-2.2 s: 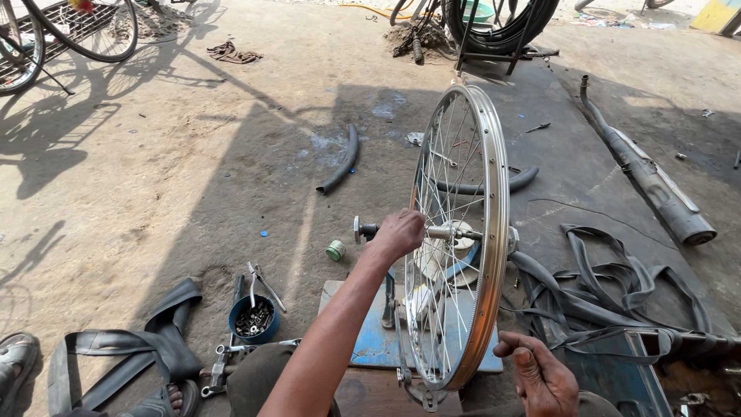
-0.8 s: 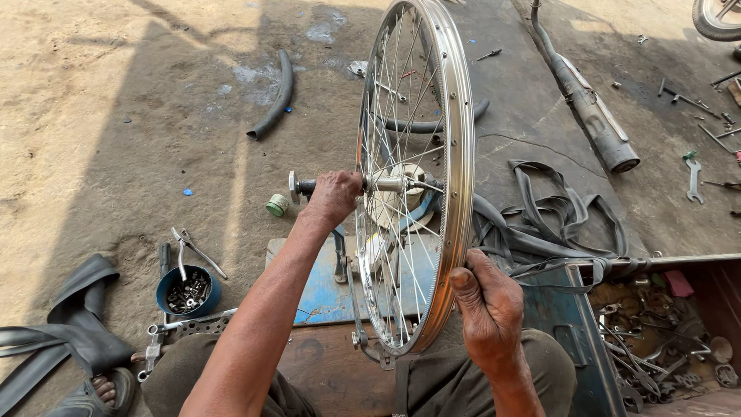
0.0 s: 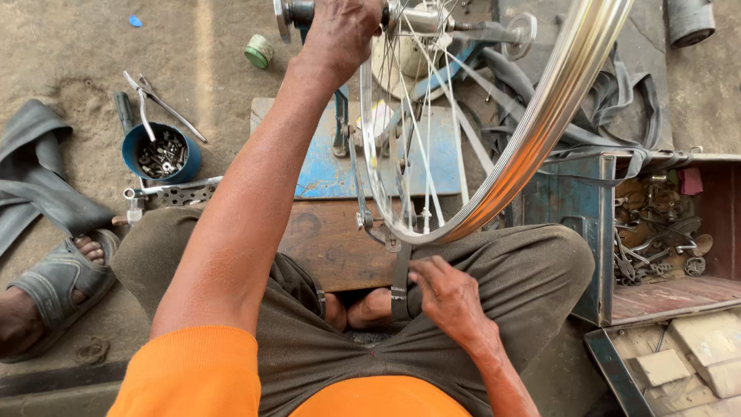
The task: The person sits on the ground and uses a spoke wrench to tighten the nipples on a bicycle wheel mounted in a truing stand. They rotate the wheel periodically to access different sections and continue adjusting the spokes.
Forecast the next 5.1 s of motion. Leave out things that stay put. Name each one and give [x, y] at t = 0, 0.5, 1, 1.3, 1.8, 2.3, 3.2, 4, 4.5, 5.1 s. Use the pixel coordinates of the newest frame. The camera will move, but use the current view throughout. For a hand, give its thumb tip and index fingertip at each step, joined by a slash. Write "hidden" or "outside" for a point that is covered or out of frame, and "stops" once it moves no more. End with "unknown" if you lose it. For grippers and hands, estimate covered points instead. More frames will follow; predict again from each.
silver spoked bicycle wheel: [475, 93] [483, 101] [470, 100] [477, 114] [476, 130] [458, 120] [469, 124] [473, 122] [460, 111] [450, 105]
round metal spoke wrench: hidden hidden hidden hidden hidden [476, 262] hidden hidden [456, 255] [482, 239]
right hand: [415, 273]/[413, 260] [426, 263]/[430, 251] [509, 227]/[517, 189] [446, 233]/[443, 216] [410, 260]/[416, 250] [439, 253]/[456, 217] [406, 254]/[402, 236] [409, 256]/[416, 242] [423, 248]/[431, 212] [446, 232]/[456, 191]

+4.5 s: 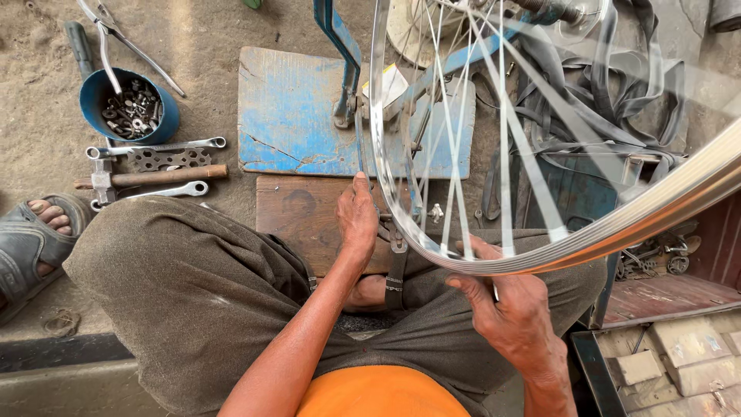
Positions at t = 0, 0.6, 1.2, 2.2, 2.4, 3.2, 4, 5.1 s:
silver spoked bicycle wheel: [521, 122] [523, 121] [521, 122] [524, 107] [526, 105] [519, 118] [516, 124] [526, 91]
round metal spoke wrench: [494, 291] [542, 291] hidden hidden [488, 285] hidden hidden hidden
left hand: [358, 174]/[370, 205] [359, 173]/[373, 204] [358, 172]/[374, 194] [362, 172]/[372, 196] [363, 172]/[373, 197] [362, 168]/[370, 197] [363, 169]/[373, 198] [387, 138]/[374, 126]
right hand: [454, 276]/[468, 237] [496, 274]/[513, 227] [443, 266]/[440, 246] [435, 265]/[446, 231] [448, 269]/[458, 236] [417, 272]/[418, 252] [428, 260]/[440, 231] [443, 254]/[441, 252]

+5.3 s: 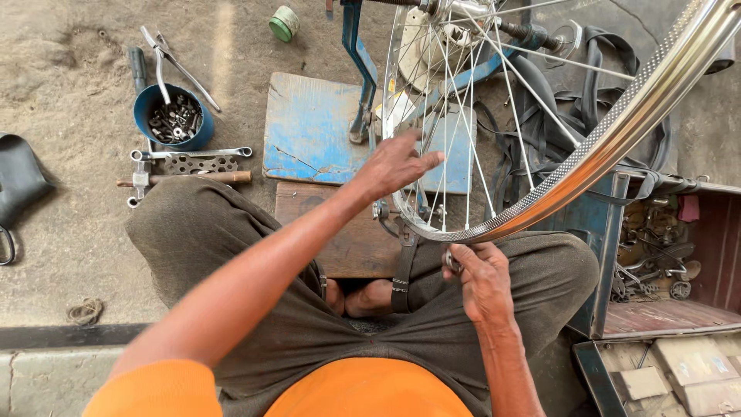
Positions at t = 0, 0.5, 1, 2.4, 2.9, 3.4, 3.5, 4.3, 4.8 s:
silver spoked bicycle wheel: [521, 98] [515, 110] [507, 109] [505, 121] [505, 122] [506, 122] [506, 122] [500, 126] [504, 134]
round metal spoke wrench: [452, 262] [450, 204] [431, 182] [421, 194] [420, 192] [426, 184] [426, 184] [419, 203] [424, 211]
left hand: [440, 149]/[422, 135] [422, 139]/[410, 113] [430, 156]/[416, 129] [426, 174]/[420, 182] [427, 180]/[420, 182] [430, 168]/[420, 177] [430, 169]/[421, 178] [424, 198]/[417, 190] [419, 197]/[404, 182]
right hand: [458, 247]/[454, 241] [455, 211]/[461, 193] [446, 185]/[445, 171] [428, 191]/[429, 186] [437, 185]/[436, 175] [443, 178]/[442, 170] [438, 183]/[438, 173] [431, 205]/[437, 186] [434, 215]/[434, 201]

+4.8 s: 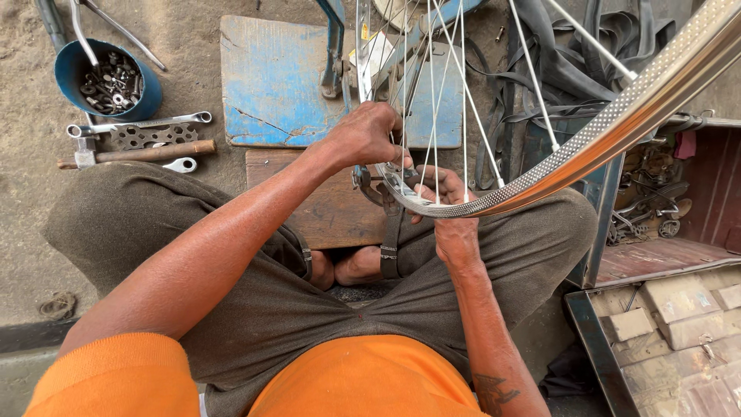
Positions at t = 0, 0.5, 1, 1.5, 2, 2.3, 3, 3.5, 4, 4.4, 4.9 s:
round metal spoke wrench: [410, 183] [404, 184] [408, 176] [398, 162] [394, 151] [392, 152] [428, 166] [430, 172] [421, 166] [402, 160] [403, 167]
left hand: [404, 166]/[387, 149] [419, 166]/[398, 152] [407, 168]/[421, 150] [409, 159]/[404, 132] [412, 119]/[396, 75] [414, 128]/[394, 82] [451, 131]/[422, 122] [425, 130]/[403, 105] [400, 74]/[385, 58] [406, 94]/[377, 87] [409, 159]/[412, 149]
right hand: [421, 187]/[420, 170] [423, 178]/[413, 168] [422, 168]/[412, 158] [401, 174]/[408, 147] [391, 161]/[400, 122] [394, 159]/[392, 128] [435, 170]/[441, 151] [439, 174]/[445, 156] [426, 169]/[432, 151] [406, 165]/[411, 148] [411, 168]/[409, 155]

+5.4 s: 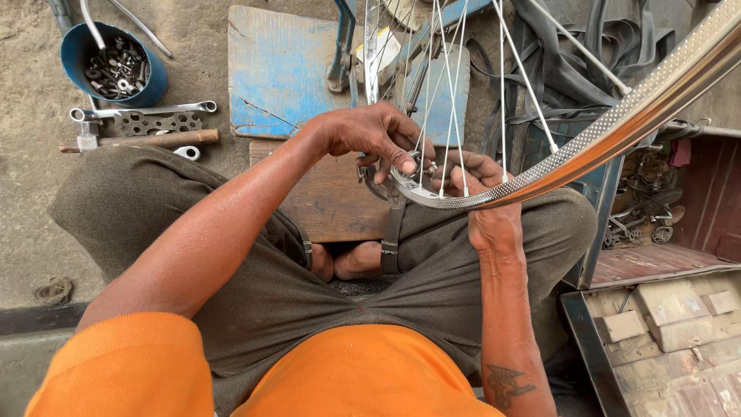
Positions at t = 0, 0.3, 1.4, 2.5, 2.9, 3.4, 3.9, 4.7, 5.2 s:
silver spoked bicycle wheel: [504, 87] [504, 87] [501, 73] [501, 24] [470, 37] outside outside outside [569, 11]
left hand: [412, 170]/[426, 157] [413, 176]/[434, 162] [417, 160]/[385, 151] [408, 229]/[432, 204] [412, 213]/[414, 203] [408, 151]/[404, 151] [406, 131]/[395, 136] [431, 98]/[419, 107] [364, 110]/[351, 106]
right hand: [457, 171]/[453, 157] [466, 186]/[466, 170] [415, 176]/[413, 153] [411, 145]/[412, 114] [414, 136]/[416, 109] [421, 124]/[422, 101] [422, 120]/[422, 99] [494, 146]/[485, 130] [734, 71]/[685, 59]

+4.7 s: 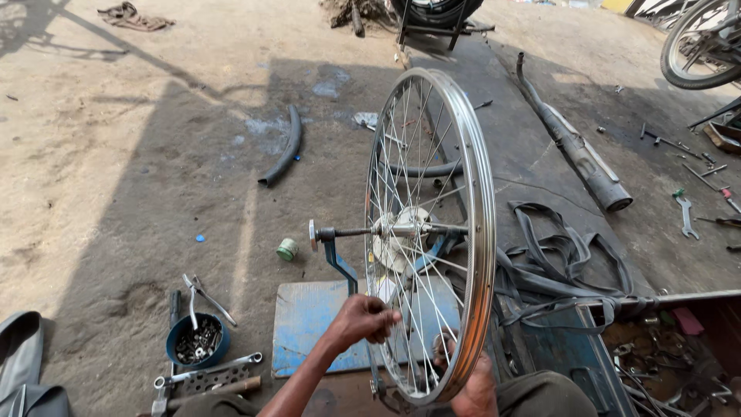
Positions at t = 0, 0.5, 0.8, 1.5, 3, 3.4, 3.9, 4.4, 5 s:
silver spoked bicycle wheel: [428, 232] [414, 266] [422, 270] [431, 283] [431, 289] stops
left hand: [393, 314]/[389, 322] [349, 330]/[341, 328] [360, 345]/[364, 356] [348, 344]/[365, 366] [351, 349]/[364, 375] [351, 348]/[366, 371] stops
right hand: [451, 343]/[443, 331] [475, 284]/[476, 278] [409, 392]/[405, 375] outside/[403, 401] [399, 397]/[407, 368] [399, 398]/[407, 368] [396, 395]/[405, 364] [397, 397]/[406, 366] [401, 398]/[409, 369]

